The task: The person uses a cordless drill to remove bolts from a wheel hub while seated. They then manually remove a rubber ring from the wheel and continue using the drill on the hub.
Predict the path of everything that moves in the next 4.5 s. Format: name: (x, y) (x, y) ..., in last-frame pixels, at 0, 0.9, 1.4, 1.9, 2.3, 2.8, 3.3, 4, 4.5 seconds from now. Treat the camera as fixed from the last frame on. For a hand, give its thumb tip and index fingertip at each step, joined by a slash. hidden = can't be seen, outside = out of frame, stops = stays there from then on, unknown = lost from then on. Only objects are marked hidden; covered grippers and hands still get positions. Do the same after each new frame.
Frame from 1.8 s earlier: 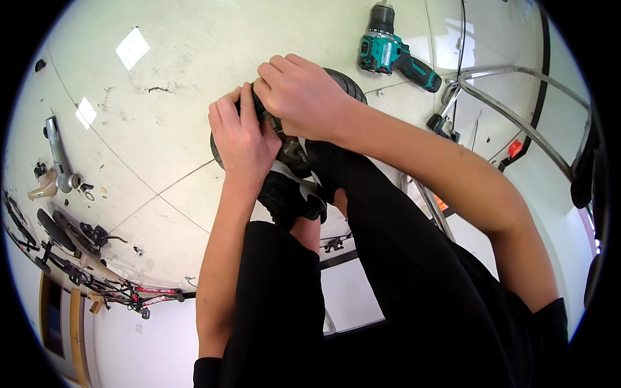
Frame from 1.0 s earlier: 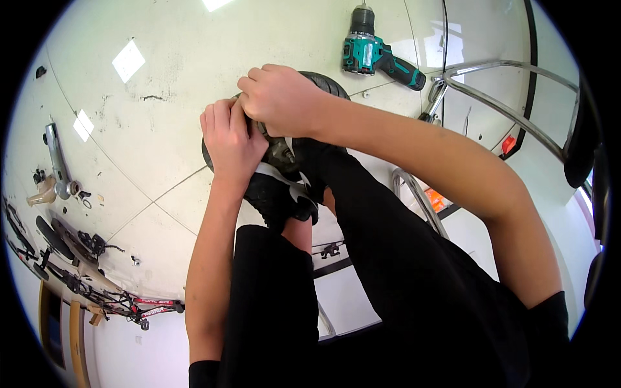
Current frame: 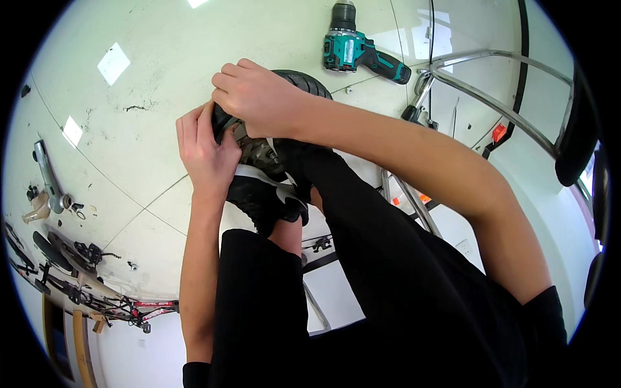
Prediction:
silver socket wrench: hidden hidden (416, 118) (404, 122) (395, 95) (301, 60) (233, 93) hidden hidden
black bike stem with silver tube: (413, 107) (415, 112) (388, 111) stops
wheel with black tire: (260, 141) (268, 133) (266, 131) (266, 134) (265, 132) (263, 132) (256, 145) (260, 157) (263, 160)
right hand: (251, 107)/(238, 106) (428, 113)/(426, 109) (420, 118)/(420, 112) (404, 115)/(407, 118) (388, 102)/(390, 107) (291, 80)/(292, 68) (247, 100)/(237, 84) (234, 126)/(227, 124) (228, 124)/(225, 119)

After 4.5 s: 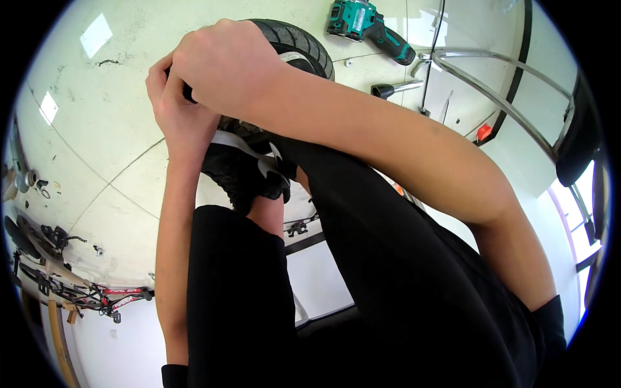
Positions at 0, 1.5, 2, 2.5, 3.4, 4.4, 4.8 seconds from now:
wheel with black tire: (247, 126) (244, 104) (243, 96) stops
left hand: (219, 80)/(198, 57) (219, 77)/(210, 46) (224, 64)/(208, 44) (214, 55)/(193, 34) (189, 21)/(188, 49) (181, 26)/(183, 43) (182, 31)/(182, 45)
right hand: (213, 78)/(209, 72) (201, 50)/(218, 43) (204, 44)/(215, 32) (219, 44)/(214, 32) (222, 35)/(224, 33) (217, 34)/(219, 26) outside

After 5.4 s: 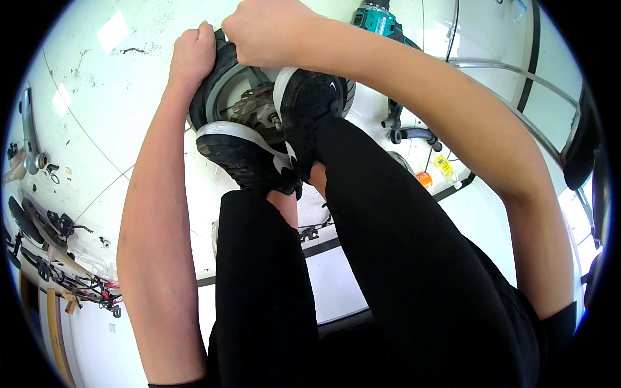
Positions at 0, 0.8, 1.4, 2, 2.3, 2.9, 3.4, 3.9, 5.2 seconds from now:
teal cordless drill: (376, 21) (376, 21) (376, 21) (376, 21) (376, 21) (374, 26) (405, 7) (333, 32) (206, 95)
silver socket wrench: hidden hidden hidden hidden (339, 2) (376, 65) stops
wheel with black tire: (264, 97) (258, 107) (255, 118) (262, 94) (269, 93) (267, 91) (267, 96) (263, 98) (279, 59)
left hand: (205, 24)/(206, 44) (208, 35)/(201, 50) (213, 46)/(203, 49) (198, 28)/(203, 52) (200, 28)/(203, 50) (197, 28)/(200, 49) (204, 29)/(208, 52) stops
right hand: (247, 45)/(241, 40) (226, 58)/(220, 48) (216, 72)/(210, 58) (223, 44)/(232, 48) outside/(321, 5) (394, 49)/(399, 23) (401, 63)/(390, 41) (354, 101)/(347, 72) (284, 118)/(291, 100)

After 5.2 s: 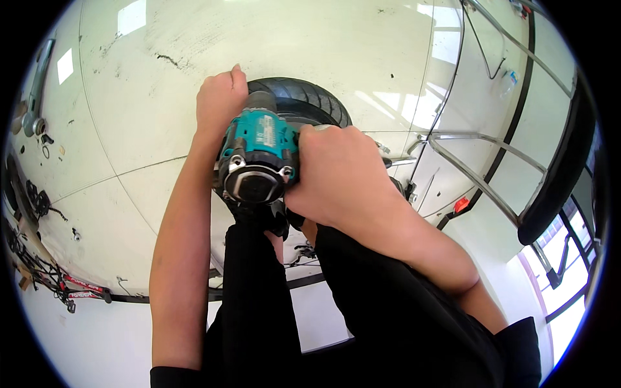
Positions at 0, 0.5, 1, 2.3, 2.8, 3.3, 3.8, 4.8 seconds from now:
teal cordless drill: (260, 150) (248, 153) (253, 167) (261, 185) (258, 183) (258, 160) (254, 157) (271, 174)
wheel with black tire: (296, 114) (287, 122) (285, 134) (285, 136) (284, 137) (286, 127) stops
right hand: (306, 180)/(314, 166) (290, 185)/(298, 170) (294, 191)/(300, 167) (308, 216)/(317, 187) (305, 214)/(314, 187) (297, 192)/(309, 174) (301, 190)/(311, 174) (318, 213)/(325, 187)

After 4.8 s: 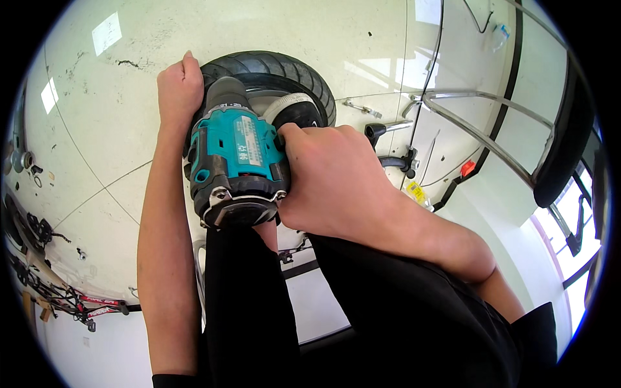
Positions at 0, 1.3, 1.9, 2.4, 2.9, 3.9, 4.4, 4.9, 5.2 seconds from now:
teal cordless drill: (239, 155) (276, 155) (264, 151) (263, 141) (262, 138) (257, 144) (255, 145) (253, 141) (249, 141)
left hand: (191, 53)/(193, 77) (195, 63)/(198, 88) (194, 65)/(196, 94) (193, 66)/(196, 96) (194, 66)/(196, 94) (195, 68)/(195, 98) (195, 66)/(196, 97) stops
right hand: (297, 192)/(301, 161) (294, 192)/(319, 155) (290, 190)/(309, 153) (280, 179)/(302, 146) (281, 174)/(302, 142) (276, 182)/(293, 133) (279, 180)/(292, 133) (275, 181)/(294, 141) (279, 178)/(296, 140)

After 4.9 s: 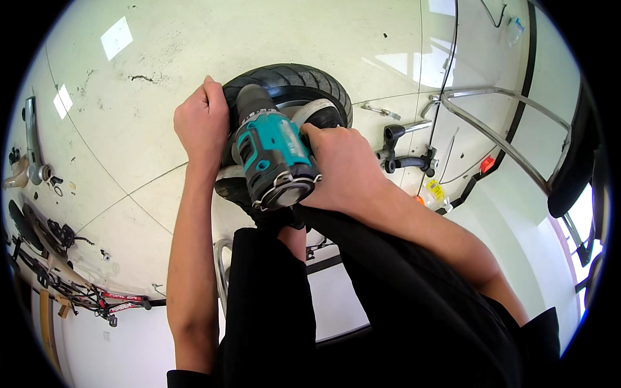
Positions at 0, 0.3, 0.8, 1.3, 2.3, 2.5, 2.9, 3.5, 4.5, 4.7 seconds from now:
teal cordless drill: (274, 153) (270, 154) (255, 152) (257, 153) (267, 162) (272, 162) (272, 156) (264, 149) (263, 158) (264, 160)
left hand: (209, 81)/(215, 107) (210, 79)/(216, 105) (206, 72)/(213, 91) (206, 73)/(215, 91) (201, 55)/(224, 71) (201, 58)/(225, 77) (213, 81)/(217, 107) (209, 79)/(216, 103) stops
right hand: (296, 192)/(313, 152) (299, 189)/(315, 152) (292, 176)/(302, 152) (292, 178)/(301, 154) (293, 187)/(306, 149) (291, 189)/(307, 148) (296, 186)/(306, 148) (295, 178)/(304, 154) stops

